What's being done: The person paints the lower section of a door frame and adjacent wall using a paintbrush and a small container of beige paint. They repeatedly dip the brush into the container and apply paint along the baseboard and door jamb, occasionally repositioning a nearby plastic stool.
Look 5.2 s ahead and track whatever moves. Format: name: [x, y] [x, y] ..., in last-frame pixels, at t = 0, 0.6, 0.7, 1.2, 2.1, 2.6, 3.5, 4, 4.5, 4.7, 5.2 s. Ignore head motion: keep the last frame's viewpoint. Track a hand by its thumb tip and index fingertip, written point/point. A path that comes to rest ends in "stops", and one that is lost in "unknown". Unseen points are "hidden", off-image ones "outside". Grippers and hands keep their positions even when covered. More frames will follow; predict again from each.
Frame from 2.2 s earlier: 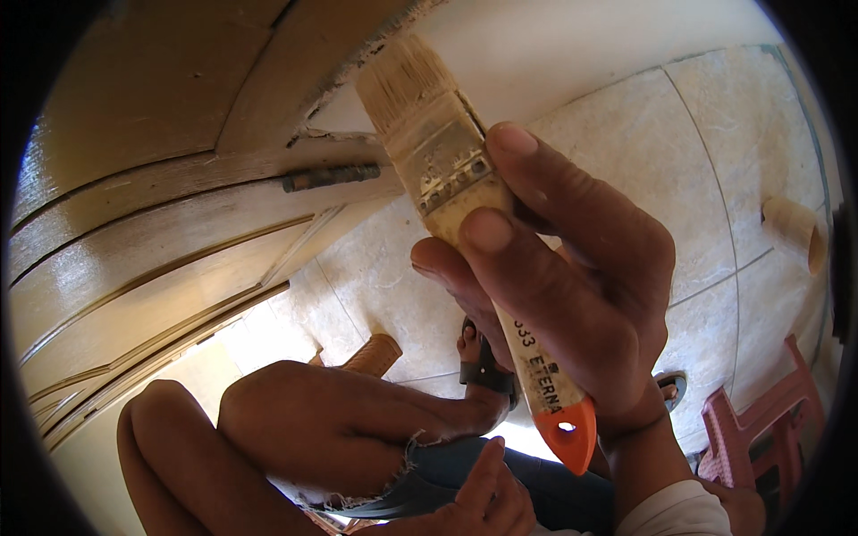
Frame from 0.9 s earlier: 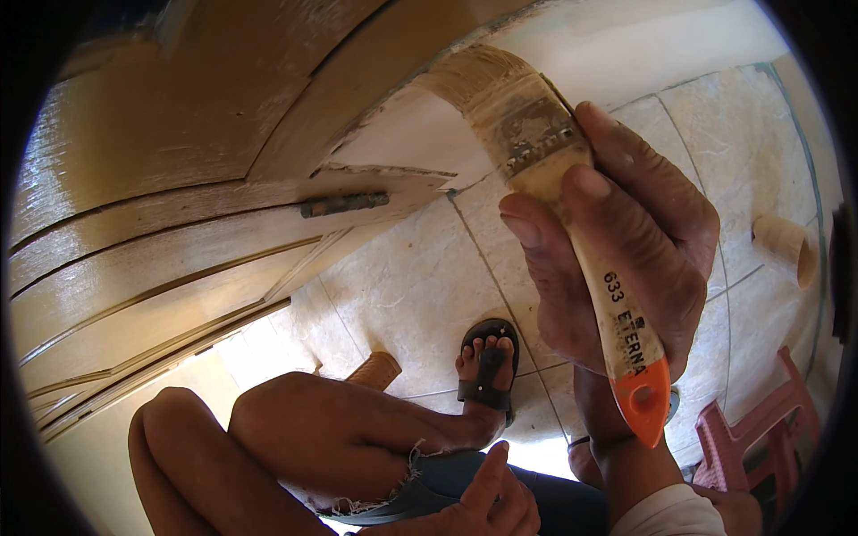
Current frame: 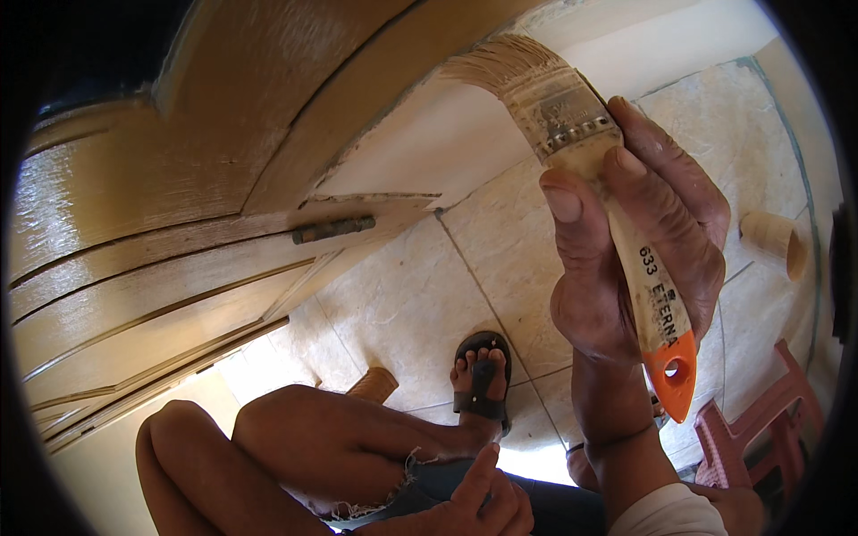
paintbrush with orange-tipped wooden handle: [602, 190] [660, 155] [673, 149] [675, 180] [622, 159] [615, 153] [716, 126] [673, 135] [724, 116] [729, 106] [769, 133]
left hand: outside/[500, 514] outside/[496, 520] outside/[498, 519] outside/[502, 515] outside/[506, 515] outside/[505, 521] outside/[508, 519] outside/[511, 517] outside/[511, 517] outside/[515, 516] outside/[520, 515]
right hand: [527, 201]/[575, 136] [597, 145]/[636, 117] [615, 137]/[649, 112] [656, 175]/[694, 168] [577, 142]/[633, 128] [574, 146]/[631, 123] [682, 115]/[723, 108] [635, 132]/[674, 107] [693, 98]/[723, 91] [706, 89]/[729, 85] [753, 112]/[771, 118]

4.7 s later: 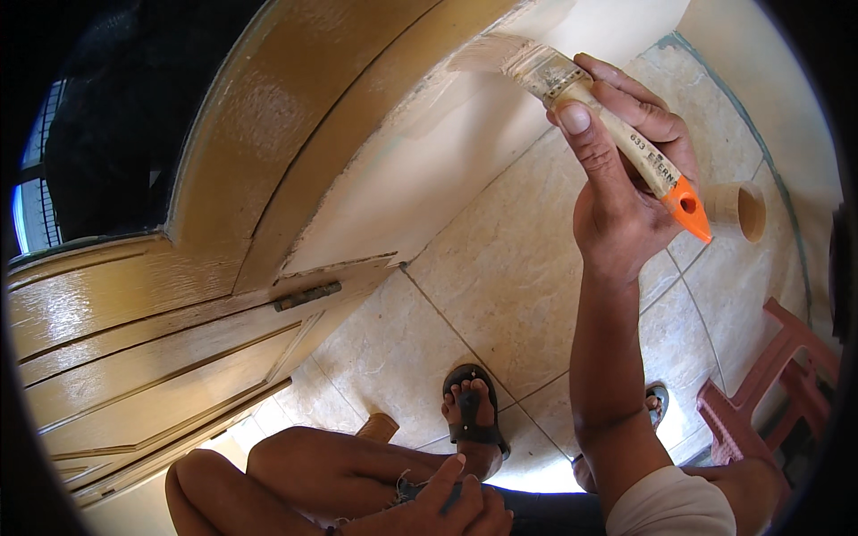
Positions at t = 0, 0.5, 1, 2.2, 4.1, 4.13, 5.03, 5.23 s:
paintbrush with orange-tipped wooden handle: [598, 114] [654, 118] [627, 105] [456, 236] [374, 339] [367, 342] [370, 323] [379, 313]
left hand: outside/[493, 517] outside/[499, 517] outside/[497, 516] outside/[489, 522] outside/[460, 533] stops
right hand: [570, 108]/[595, 94] [629, 106]/[656, 101] [595, 90]/[625, 85] [422, 241]/[452, 222] [351, 341]/[343, 333] [351, 342]/[341, 335] [354, 319]/[342, 315] [356, 317]/[353, 307]

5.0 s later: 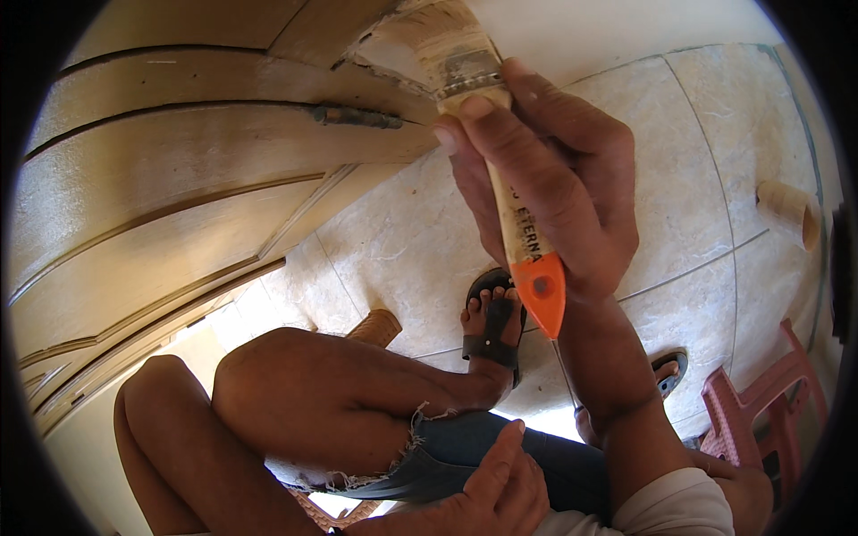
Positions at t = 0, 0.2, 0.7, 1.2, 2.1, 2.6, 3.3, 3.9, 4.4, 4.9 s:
paintbrush with orange-tipped wooden handle: [492, 141] [528, 121] [640, 84] [531, 82] [580, 53] [606, 69] [674, 64] [731, 59] [754, 50] [765, 72]
left hand: [487, 522]/[506, 482] [486, 521]/[507, 479] [492, 524]/[512, 485] [486, 516]/[504, 476] [491, 511]/[509, 469] [505, 523]/[531, 473] [517, 487]/[542, 451] [525, 512]/[547, 469] [528, 513]/[549, 472] [518, 520]/[538, 477]
right hand: [451, 141]/[469, 105] [468, 130]/[510, 87] [609, 76]/[628, 54] [522, 95]/[529, 60] [566, 50]/[573, 32] [598, 69]/[599, 50] [672, 66]/[670, 49] [735, 55]/[731, 49] [756, 48]/[746, 31] [775, 83]/[760, 58]

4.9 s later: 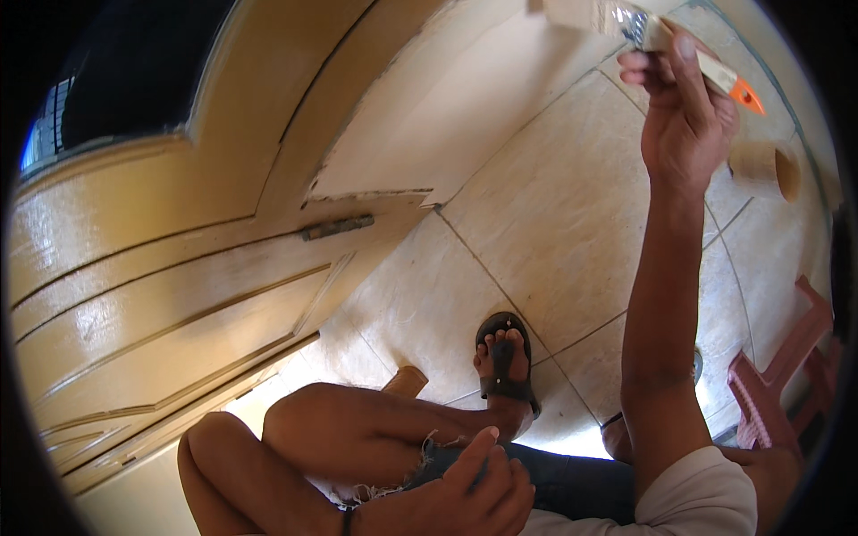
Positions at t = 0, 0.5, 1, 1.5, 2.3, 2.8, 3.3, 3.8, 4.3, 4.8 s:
paintbrush with orange-tipped wooden handle: [666, 39] [509, 200] [473, 241] [481, 247] [800, 153] [797, 164] [784, 166] hidden [788, 170] [818, 182]
left hand: [496, 526]/[512, 489] outside/[490, 507] [441, 527]/[441, 501] [478, 387]/[488, 366] [537, 387]/[527, 375] stops
right hand: [680, 45]/[657, 27] [499, 206]/[496, 195] [465, 242]/[456, 231] [478, 246]/[471, 240] [788, 143]/[797, 135] [795, 159]/[798, 159] [780, 163]/[783, 160] [820, 182]/[822, 180] [782, 165]/[786, 162] [814, 171]/[816, 171]

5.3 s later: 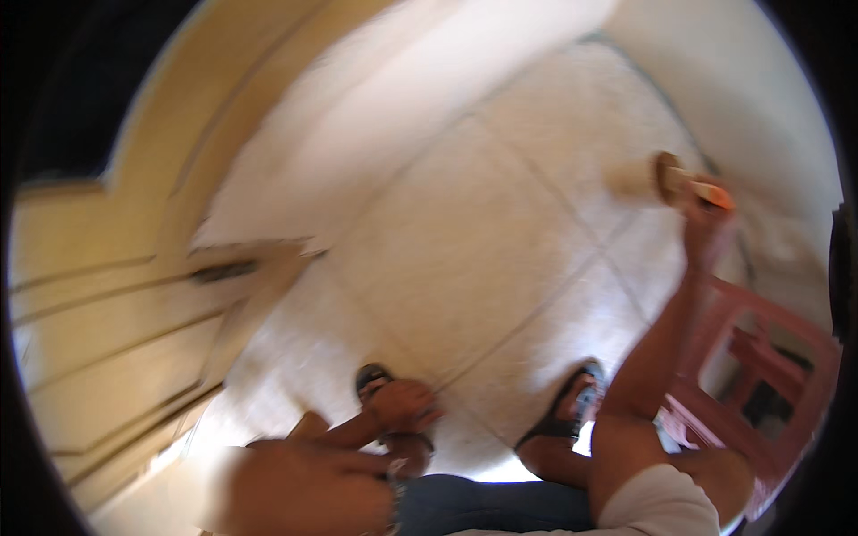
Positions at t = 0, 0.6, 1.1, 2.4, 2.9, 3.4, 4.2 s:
paintbrush with orange-tipped wooden handle: [694, 189] [710, 181] [725, 208] [346, 276] [338, 278] [330, 276] [315, 280]
left hand: [441, 414]/[429, 405] [448, 415]/[437, 403] [444, 417]/[433, 404] [457, 412]/[448, 397] stops
right hand: [686, 179]/[693, 177] [706, 175]/[715, 178] [728, 206]/[725, 215] [350, 278]/[334, 271] [342, 278]/[324, 272] [332, 274]/[312, 269] [318, 278]/[301, 274]

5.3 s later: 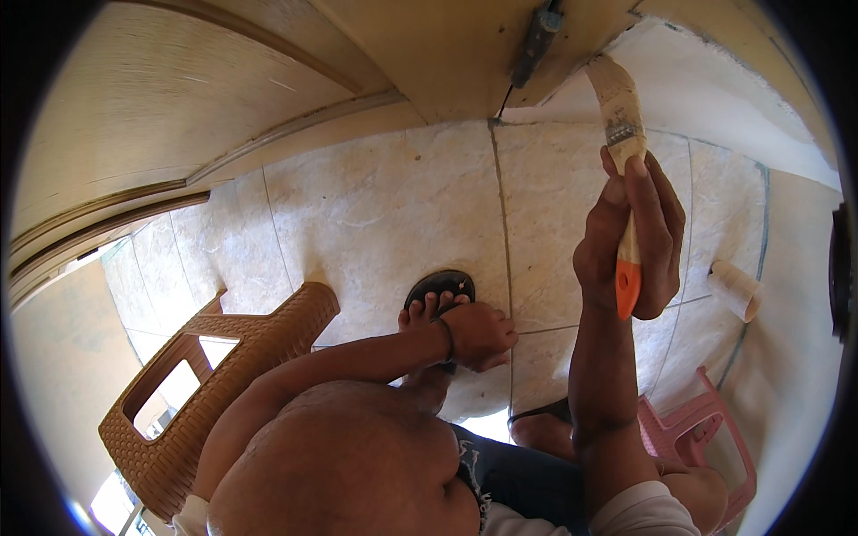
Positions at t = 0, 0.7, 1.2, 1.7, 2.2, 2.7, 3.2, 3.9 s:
paintbrush with orange-tipped wooden handle: [630, 174] [663, 174] [679, 180] [651, 178] [630, 178] [687, 203] [641, 178] [598, 169]
right hand: [612, 172]/[636, 155] [641, 186]/[681, 162] [652, 194]/[685, 161] [634, 198]/[657, 171] [618, 190]/[638, 167] [679, 225]/[701, 204] [619, 194]/[644, 181] [587, 177]/[599, 166]

